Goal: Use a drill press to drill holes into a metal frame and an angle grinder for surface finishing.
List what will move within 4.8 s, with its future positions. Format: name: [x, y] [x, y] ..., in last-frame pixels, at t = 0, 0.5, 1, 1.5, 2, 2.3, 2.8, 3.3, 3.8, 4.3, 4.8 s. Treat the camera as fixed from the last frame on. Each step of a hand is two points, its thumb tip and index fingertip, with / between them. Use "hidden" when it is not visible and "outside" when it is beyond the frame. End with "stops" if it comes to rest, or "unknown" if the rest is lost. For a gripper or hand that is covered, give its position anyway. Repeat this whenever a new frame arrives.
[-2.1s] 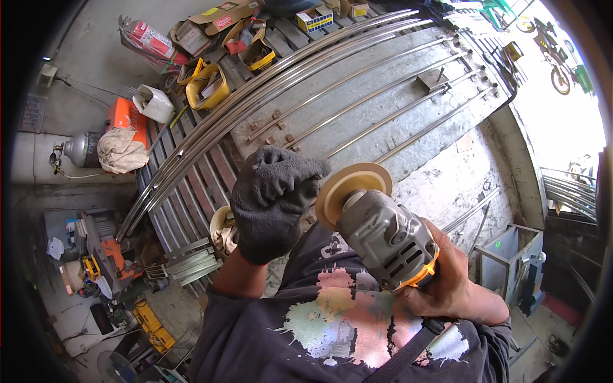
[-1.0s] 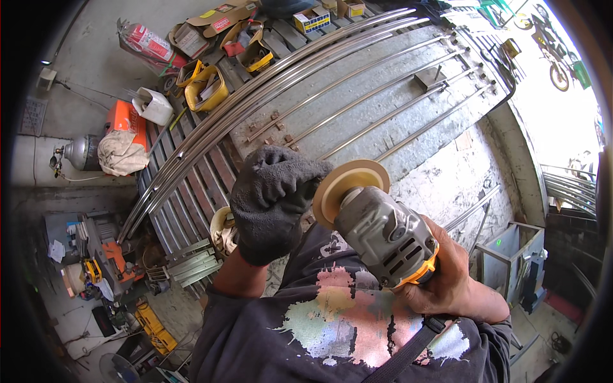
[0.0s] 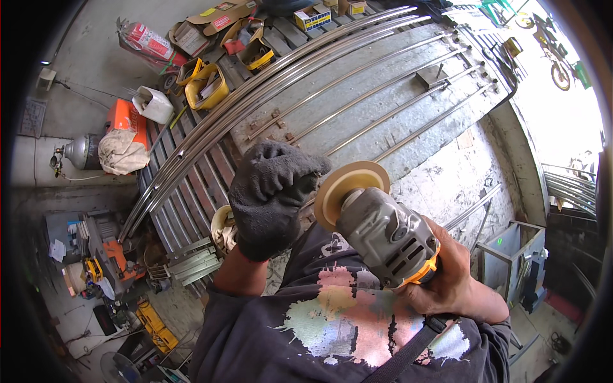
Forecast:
left hand: [317, 173]/[323, 167] [319, 174]/[322, 170] [316, 176]/[322, 170] [317, 179]/[324, 168] [317, 173]/[325, 172] [320, 174]/[326, 173] [318, 177]/[308, 178] [320, 177]/[302, 182] [311, 167]/[319, 154] [313, 175]/[308, 163] [319, 182]/[310, 174]

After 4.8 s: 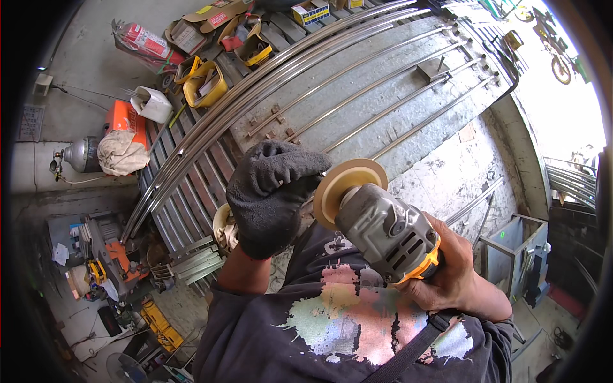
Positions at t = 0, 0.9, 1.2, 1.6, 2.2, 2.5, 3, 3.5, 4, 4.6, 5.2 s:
orange and grey cordless angle grinder: [387, 235] [389, 235] [392, 235] [388, 237] [386, 239] [385, 239] [386, 242] [386, 241] [385, 241] [395, 239] [405, 227]
small drill bit: [321, 173] [321, 175] [319, 171] [321, 174] [322, 176] [321, 177] [321, 175] [323, 175] [322, 177] [312, 162] [316, 164]
left hand: [321, 178]/[311, 171] [316, 176]/[318, 170] [315, 170]/[315, 162] [315, 175]/[301, 174] [306, 180]/[280, 183] [304, 180]/[278, 184] [304, 174]/[285, 181] [309, 174]/[290, 179] [304, 184]/[270, 177] [309, 165]/[310, 156] [304, 166]/[301, 152]
right hand: [394, 281]/[406, 214] [399, 280]/[407, 212] [403, 280]/[410, 214] [401, 280]/[407, 213] [400, 281]/[405, 217] [400, 282]/[407, 217] [401, 284]/[407, 220] [401, 284]/[407, 220] [400, 284]/[408, 219] [402, 281]/[413, 216] [403, 279]/[420, 209]

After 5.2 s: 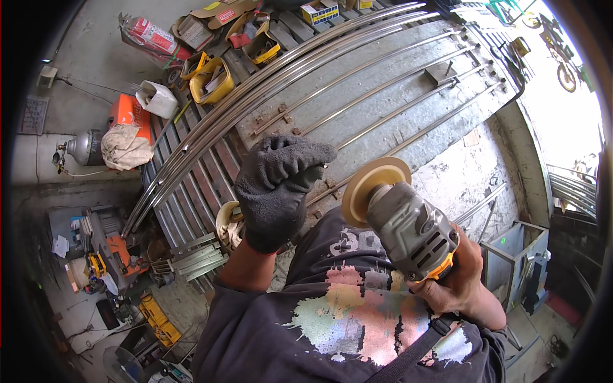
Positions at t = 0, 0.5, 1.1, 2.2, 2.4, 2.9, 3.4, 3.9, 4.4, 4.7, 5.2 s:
orange and grey cordless angle grinder: [411, 232] [420, 221] [439, 206] [279, 238] [233, 296] [187, 321] [172, 226] [176, 207] [168, 220] stops
small drill bit: [325, 166] [324, 156] [307, 134] [243, 337] [236, 360] [219, 381] [206, 361] [221, 351] [181, 322] [167, 310] hidden
left hand: [312, 168]/[311, 153] [313, 159]/[305, 139] [310, 151]/[271, 102] [253, 338]/[236, 332] [244, 361]/[225, 363] [226, 380]/outside [210, 364]/[207, 361] [221, 350]/[223, 348] [181, 322]/[183, 319] [169, 313]/[171, 309] [168, 313]/[169, 309]
right hand: [406, 284]/[426, 214] [410, 274]/[429, 212] [456, 249]/[438, 209] [338, 211]/[318, 211] [278, 275]/[256, 262] [209, 308]/[192, 297] [185, 216]/[173, 205] [198, 198]/[182, 189] [194, 217]/[179, 199] [190, 249]/[175, 232] [161, 264]/[150, 253]

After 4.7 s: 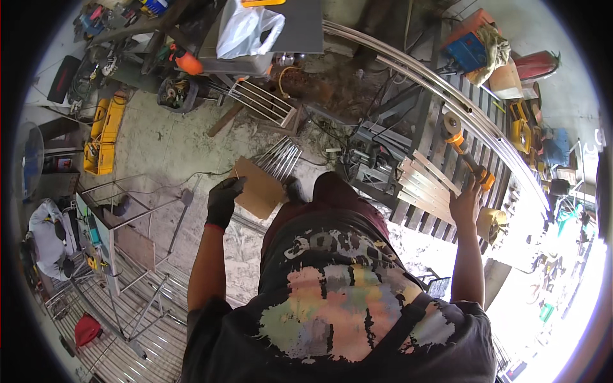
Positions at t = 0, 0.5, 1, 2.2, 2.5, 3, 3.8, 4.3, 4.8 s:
small drill bit: [237, 174] hidden hidden hidden hidden hidden [277, 78] hidden hidden
drill press chuck: hidden hidden hidden [250, 26] [250, 26] [250, 26] [293, 63] [291, 67] [285, 67]
left hand: [242, 183]/[244, 179] [231, 180]/[235, 174] [219, 174]/[221, 177] [197, 131]/[201, 135] [219, 139]/[218, 140] [218, 154]/[220, 154] [276, 82]/[277, 81] [274, 81]/[275, 81] [278, 83]/[275, 70]
right hand: [455, 193]/[473, 175] [403, 152]/[413, 128] [342, 154]/[348, 143] [311, 169]/[310, 170] [316, 160]/[316, 159] [295, 158]/[298, 155] [268, 82]/[285, 74] [263, 71]/[277, 62] [258, 70]/[269, 62]

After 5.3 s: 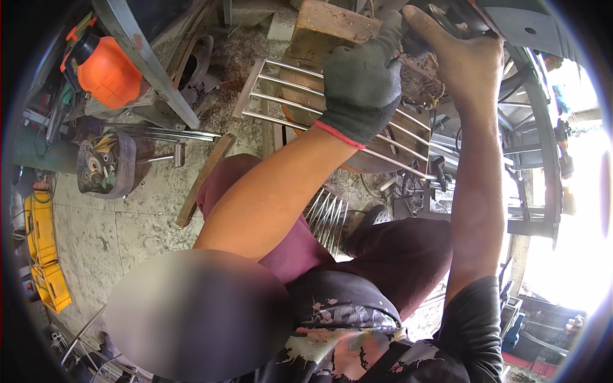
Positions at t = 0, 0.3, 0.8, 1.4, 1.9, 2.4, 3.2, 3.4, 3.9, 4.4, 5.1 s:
chuck key on yellow rope: hidden hidden hidden hidden [410, 100] [435, 93] [426, 64] [429, 67] [421, 70] [414, 55] [446, 96]
drill press chuck: [420, 33] [421, 33] [425, 32] [419, 32] [399, 30] [394, 31] [398, 33] [399, 34] [395, 37] [381, 24] [401, 22]
left hand: [396, 61]/[394, 22] [402, 58]/[404, 26] [399, 64]/[408, 24] [385, 56]/[393, 15] [314, 42]/outside [417, 13]/outside [425, 24]/[421, 28] [425, 25]/[419, 32] [410, 26]/[409, 29] [425, 25]/[410, 10] [441, 31]/[430, 21]
right hand: [415, 14]/[440, 9] [421, 7]/[434, 0] [438, 19]/[444, 3] [428, 31]/[439, 13] [411, 110]/[415, 98] [448, 81]/[440, 80] [431, 86]/[442, 63] [431, 84]/[442, 62] [421, 86]/[426, 64] [401, 51]/[409, 49] [449, 78]/[428, 80]

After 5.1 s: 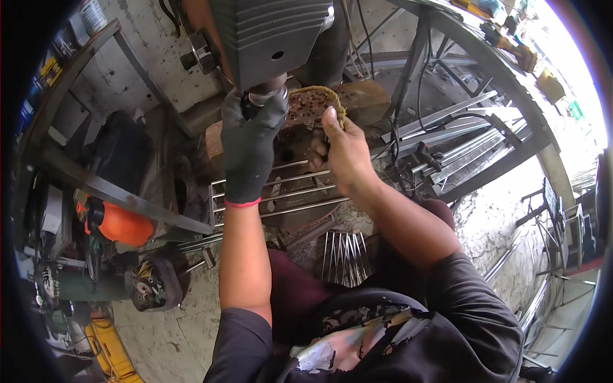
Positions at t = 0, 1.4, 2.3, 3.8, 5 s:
chuck key on yellow rope: [338, 123] [301, 121] [311, 127] [315, 111] hidden
drill press chuck: [265, 101] [263, 113] [281, 103] [287, 95] [304, 88]
left hand: [276, 98]/[271, 90] [250, 98]/[270, 78] [294, 88]/[287, 78] [294, 85]/[289, 82] [164, 119]/[174, 115]
right hand: [328, 108]/[317, 122] [296, 136]/[298, 110] [285, 132]/[301, 128] [300, 110]/[301, 124] [389, 87]/[400, 89]

